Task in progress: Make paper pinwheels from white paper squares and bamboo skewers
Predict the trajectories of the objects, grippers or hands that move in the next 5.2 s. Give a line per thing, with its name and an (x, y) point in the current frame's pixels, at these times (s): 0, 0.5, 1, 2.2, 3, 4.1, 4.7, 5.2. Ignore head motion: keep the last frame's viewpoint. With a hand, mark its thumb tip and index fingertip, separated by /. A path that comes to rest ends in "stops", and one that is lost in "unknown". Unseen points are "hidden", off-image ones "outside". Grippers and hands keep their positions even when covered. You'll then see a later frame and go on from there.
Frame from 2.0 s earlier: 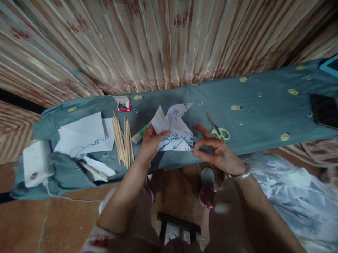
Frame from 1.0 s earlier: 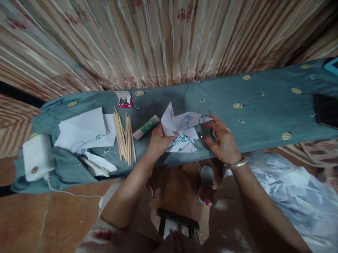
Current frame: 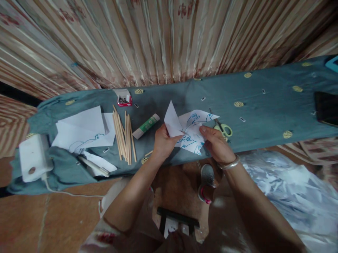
white paper pinwheel with blue drawings: (186, 131) (193, 129) (193, 131) (190, 133) (194, 131) (186, 131) (184, 132) (189, 132)
left hand: (184, 134)/(177, 126) (189, 138)/(177, 112) (185, 135)/(185, 136) (187, 134)/(185, 136) (195, 141)/(191, 136) (186, 131)/(183, 130) (186, 132)/(183, 130) (191, 134)/(187, 132)
right hand: (198, 129)/(193, 135) (196, 130)/(197, 131) (195, 132)/(196, 135) (192, 136)/(193, 139) (194, 135)/(196, 134) (209, 125)/(201, 129) (203, 153)/(192, 141) (203, 148)/(194, 144)

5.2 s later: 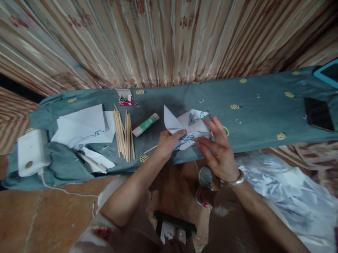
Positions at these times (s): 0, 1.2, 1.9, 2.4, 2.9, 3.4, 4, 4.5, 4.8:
white paper pinwheel with blue drawings: (187, 129) (188, 129) (188, 129) (186, 129) (157, 110) (167, 119) (176, 125) (186, 130) (183, 130)
left hand: (189, 131)/(186, 130) (191, 132)/(187, 130) (191, 134)/(187, 133) (190, 134)/(186, 134) (161, 113)/(155, 111) (169, 121)/(165, 120) (178, 127)/(173, 125) (187, 132)/(182, 130) (183, 131)/(178, 130)
right hand: (200, 145)/(192, 141) (195, 135)/(195, 138) (193, 135)/(194, 138) (191, 135)/(192, 139) (212, 130)/(208, 130) (198, 137)/(195, 138) (193, 139)/(193, 129) (190, 137)/(193, 126) (193, 133)/(194, 124)

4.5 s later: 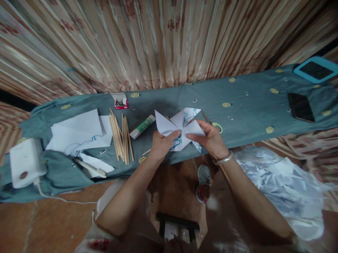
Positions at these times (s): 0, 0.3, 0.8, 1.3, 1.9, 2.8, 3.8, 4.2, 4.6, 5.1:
white paper pinwheel with blue drawings: (181, 129) (179, 129) (160, 121) (163, 122) (170, 125) (180, 128) (178, 131) (179, 131) (179, 131) (183, 135)
small metal thumbtack: (187, 140) (187, 140) (187, 140) (189, 139) (187, 138) (183, 135) (182, 134) (183, 134) (184, 134) (186, 138)
left hand: (182, 131)/(178, 130) (179, 130)/(174, 130) (161, 124)/(158, 124) (164, 125)/(161, 125) (170, 127)/(166, 127) (181, 131)/(179, 131) (182, 133)/(178, 134) (182, 134)/(179, 134) (184, 136)/(178, 135) (186, 139)/(179, 137)
right hand: (186, 135)/(188, 125) (188, 132)/(188, 123) (189, 141)/(188, 140) (191, 140)/(189, 141) (192, 141)/(189, 144) (186, 135)/(185, 136) (184, 135)/(184, 135) (184, 135)/(184, 135) (185, 136)/(186, 135) (186, 140)/(191, 120)

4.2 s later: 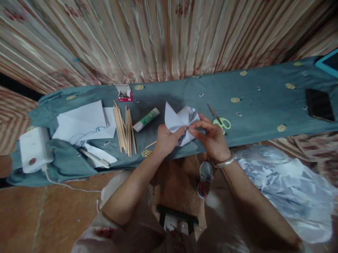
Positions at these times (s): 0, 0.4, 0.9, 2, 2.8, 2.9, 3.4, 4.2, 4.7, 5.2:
left hand: (187, 127)/(183, 128) (189, 129)/(183, 129) (191, 133)/(184, 130) (188, 132)/(182, 133) (189, 131)/(183, 131) (189, 130)/(183, 130) (190, 131)/(184, 130) (190, 131)/(183, 127) (187, 131)/(181, 129) (182, 133)/(178, 132)
right hand: (189, 129)/(189, 129) (189, 130)/(191, 129) (191, 133)/(196, 113) (189, 131)/(195, 117) (189, 130)/(195, 118) (189, 130)/(195, 118) (189, 130)/(194, 119) (187, 130)/(192, 123) (186, 130)/(190, 125) (183, 131)/(187, 125)

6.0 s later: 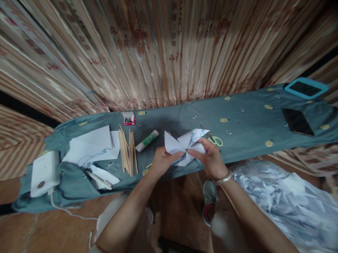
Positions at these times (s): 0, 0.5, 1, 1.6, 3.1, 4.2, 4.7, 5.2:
white paper pinwheel with blue drawings: (185, 148) (198, 182) (196, 182) (200, 177) (199, 179) (193, 172) (195, 167) (194, 163)
bamboo skewer: (149, 165) (166, 154) (181, 154) (191, 161) (188, 164) (189, 162) (186, 164) (183, 165)
left hand: (183, 152)/(180, 151) (177, 151)/(178, 146) (190, 150)/(190, 151) (194, 162)/(192, 162) (193, 164)/(189, 165) (192, 165)/(188, 164) (189, 165)/(187, 167) (189, 167)/(188, 165)
right hand: (187, 150)/(192, 145) (207, 177)/(202, 163) (205, 175)/(203, 162) (208, 170)/(205, 158) (203, 174)/(201, 161) (203, 167)/(201, 154) (198, 160)/(199, 152) (195, 160)/(198, 155)

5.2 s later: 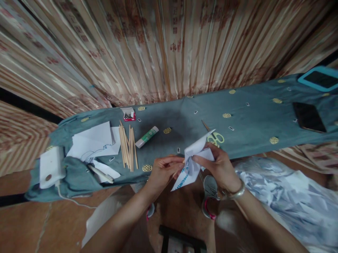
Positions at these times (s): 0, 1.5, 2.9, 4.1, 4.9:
white paper pinwheel with blue drawings: (192, 160) (169, 163) (169, 162) (170, 158) (174, 150)
bamboo skewer: (182, 162) (172, 200) (172, 199) (169, 199) (174, 186)
left hand: (186, 164)/(186, 162) (174, 176)/(174, 176) (173, 177)/(176, 177) (173, 179)/(174, 175) (179, 166)/(180, 167)
right hand: (193, 157)/(196, 152) (173, 161)/(170, 154) (174, 161)/(174, 155) (172, 158)/(176, 154) (188, 140)/(186, 136)

